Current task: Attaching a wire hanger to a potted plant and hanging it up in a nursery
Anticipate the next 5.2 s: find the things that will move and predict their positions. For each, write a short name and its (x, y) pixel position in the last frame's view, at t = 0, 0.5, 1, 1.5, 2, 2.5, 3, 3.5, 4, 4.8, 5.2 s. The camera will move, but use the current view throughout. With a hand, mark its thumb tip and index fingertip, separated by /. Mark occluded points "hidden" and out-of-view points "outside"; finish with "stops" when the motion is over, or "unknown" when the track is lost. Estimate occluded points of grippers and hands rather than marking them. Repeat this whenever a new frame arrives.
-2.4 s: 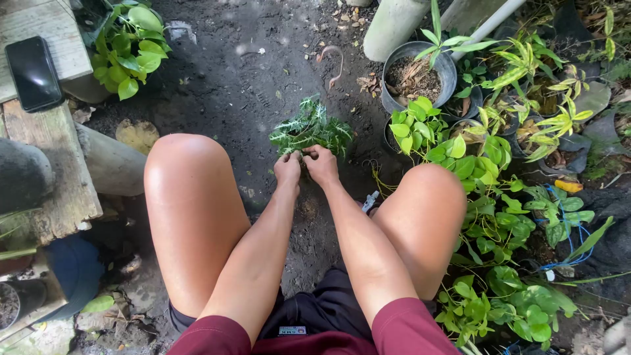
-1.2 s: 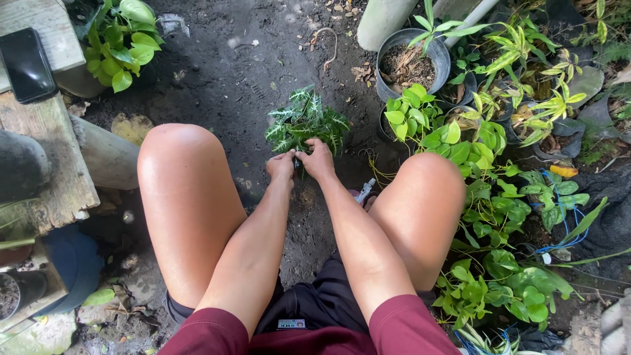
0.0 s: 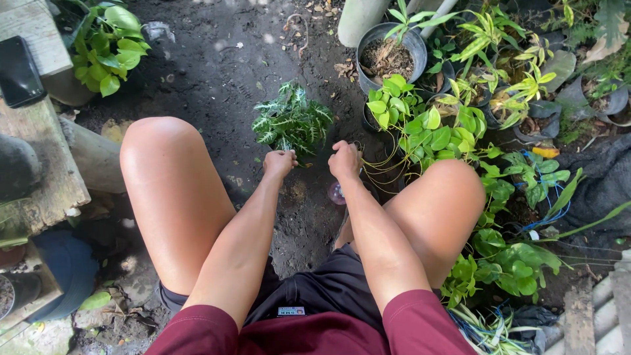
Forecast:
dark green white-veined plant in black hanging pot: (293, 120) (293, 120) (293, 120) (293, 120) (293, 120) (293, 120) (298, 137) (298, 133) (289, 135) (274, 139) (262, 122)
small purple spray bottle with white trigger: (338, 192) (345, 187) (376, 165) (380, 204) hidden hidden hidden hidden hidden hidden hidden
left hand: (293, 154)/(295, 159) (350, 168)/(343, 174) (373, 160)/(368, 169) (358, 180)/(357, 190) (307, 102)/(315, 107) (275, 73)/(277, 65) (297, 103)/(296, 99) (290, 95)/(284, 87) (293, 101)/(282, 83) (269, 89)/(272, 98) (251, 62)/(250, 73)
right hand: (335, 155)/(336, 149) (345, 172)/(342, 174) (369, 170)/(368, 168) (384, 196)/(392, 191) (324, 120)/(324, 104) (313, 92)/(311, 82) (302, 85)/(300, 84) (293, 87)/(292, 92) (278, 74)/(283, 83) (261, 76)/(264, 78) (231, 23)/(239, 30)

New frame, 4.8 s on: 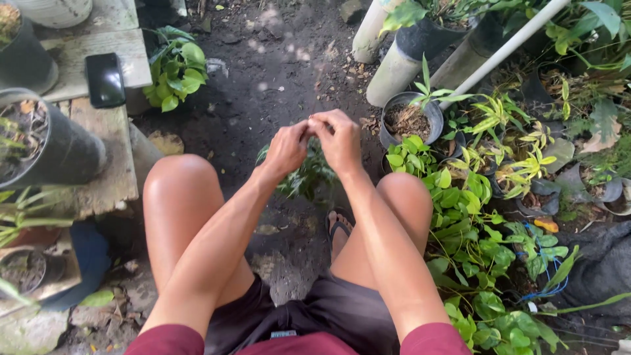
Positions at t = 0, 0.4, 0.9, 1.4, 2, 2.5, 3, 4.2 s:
dark green white-veined plant in black hanging pot: (304, 173) (296, 141) outside hidden hidden hidden hidden hidden
left hand: (313, 131)/(312, 139) (302, 108)/(299, 116) outside unknown
right hand: (312, 121)/(313, 123) (299, 79)/(303, 85) outside unknown

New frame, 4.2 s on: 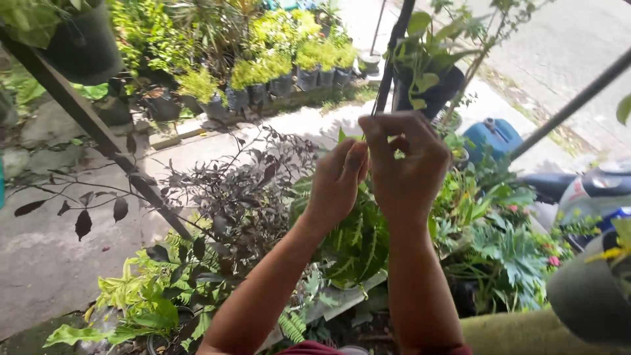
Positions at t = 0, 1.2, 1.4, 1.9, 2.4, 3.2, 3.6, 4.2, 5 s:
dark green white-veined plant in black hanging pot: (353, 232) outside outside outside (340, 10) (345, 1) (348, 8) hidden hidden
left hand: (359, 142)/(362, 175) outside outside outside outside outside (370, 149)/(367, 148) outside outside
right hand: (363, 115)/(373, 121) outside outside outside outside outside (396, 141)/(399, 135) outside outside

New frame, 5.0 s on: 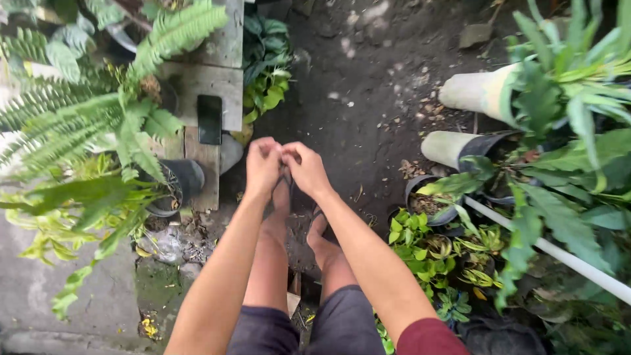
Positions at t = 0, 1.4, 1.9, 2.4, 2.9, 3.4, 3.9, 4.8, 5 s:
lime green pothos in hanging pot: (262, 94) (313, 134) (331, 161) (317, 180) (319, 177) (320, 148) stops
small purple spray bottle with white trigger: hidden hidden hidden hidden hidden (351, 315) (365, 260) (369, 260) (380, 271)
left hand: (280, 149)/(276, 144) (303, 125)/(303, 117) (329, 192)/(333, 191) (313, 225)/(319, 220) (311, 231)/(299, 224) (397, 317)/(393, 309) (364, 270)/(363, 260) (367, 267)/(364, 256) (383, 283)/(380, 270)
right hand: (284, 157)/(279, 151) (309, 135)/(308, 141) (330, 184)/(328, 192) (315, 211)/(311, 211) (310, 236)/(319, 223) (395, 325)/(398, 321) (368, 266)/(375, 265) (367, 264)/(367, 264) (382, 274)/(384, 271)

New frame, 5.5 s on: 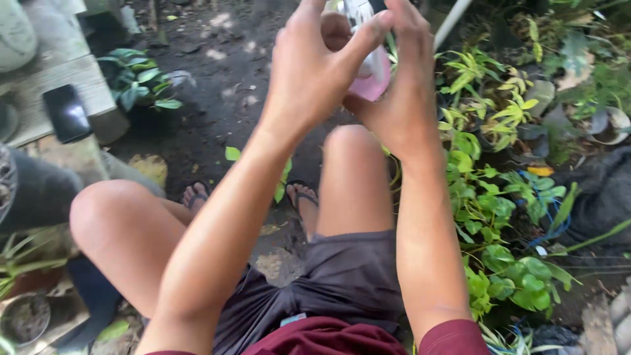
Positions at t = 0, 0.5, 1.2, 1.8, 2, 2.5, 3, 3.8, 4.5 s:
lime green pothos in hanging pot: (258, 170) (258, 170) (257, 147) (258, 137) (258, 123) (256, 92) (266, 134) (249, 181) (263, 175)
small purple spray bottle with white trigger: (367, 61) (271, 194) (268, 207) (270, 206) (277, 203) (276, 219) (275, 238) (272, 234) (280, 217)
left hand: (386, 20)/(350, 30) (197, 44)/(201, 77) (241, 81)/(238, 85) (243, 72)/(242, 57) (242, 56)/(247, 39) (254, 81)/(267, 63) (267, 127)/(268, 99) (283, 153)/(273, 108) (223, 169)/(225, 166)
right hand: (338, 81)/outside (265, 201)/(263, 176) (264, 214)/(271, 205) (264, 212)/(269, 197) (270, 209)/(279, 189) (255, 213)/(262, 200) (262, 232)/(270, 222) (267, 243)/(269, 231) (272, 225)/(275, 213)

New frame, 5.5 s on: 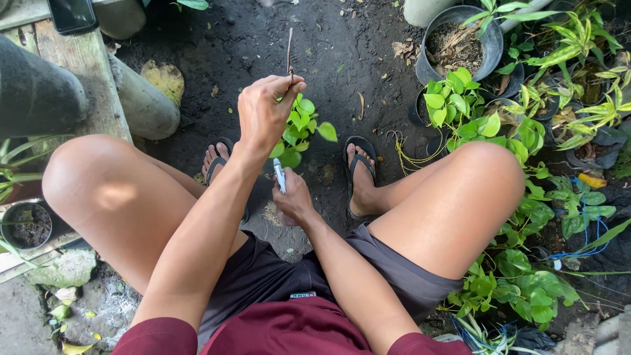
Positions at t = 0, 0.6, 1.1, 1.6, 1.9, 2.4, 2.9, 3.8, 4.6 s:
lime green pothos in hanging pot: (299, 130) (293, 128) (282, 127) stops
small purple spray bottle with white trigger: (282, 185) (302, 180) (324, 180) stops
left hand: (301, 84)/(301, 84) (300, 107)/(272, 77) (255, 145)/(241, 131) (256, 140)/(250, 136) (261, 148)/(261, 143) (260, 146)/(268, 143) (259, 137)/(257, 134) (284, 141)/(274, 140) (300, 141)/(297, 148)
right hand: (277, 189)/(278, 179) (300, 172)/(312, 165) (328, 181)/(332, 174) (283, 168)/(275, 150) (265, 186)/(259, 151) (267, 182)/(260, 144) (291, 162)/(288, 146) (283, 149)/(280, 150) (295, 144)/(291, 147)

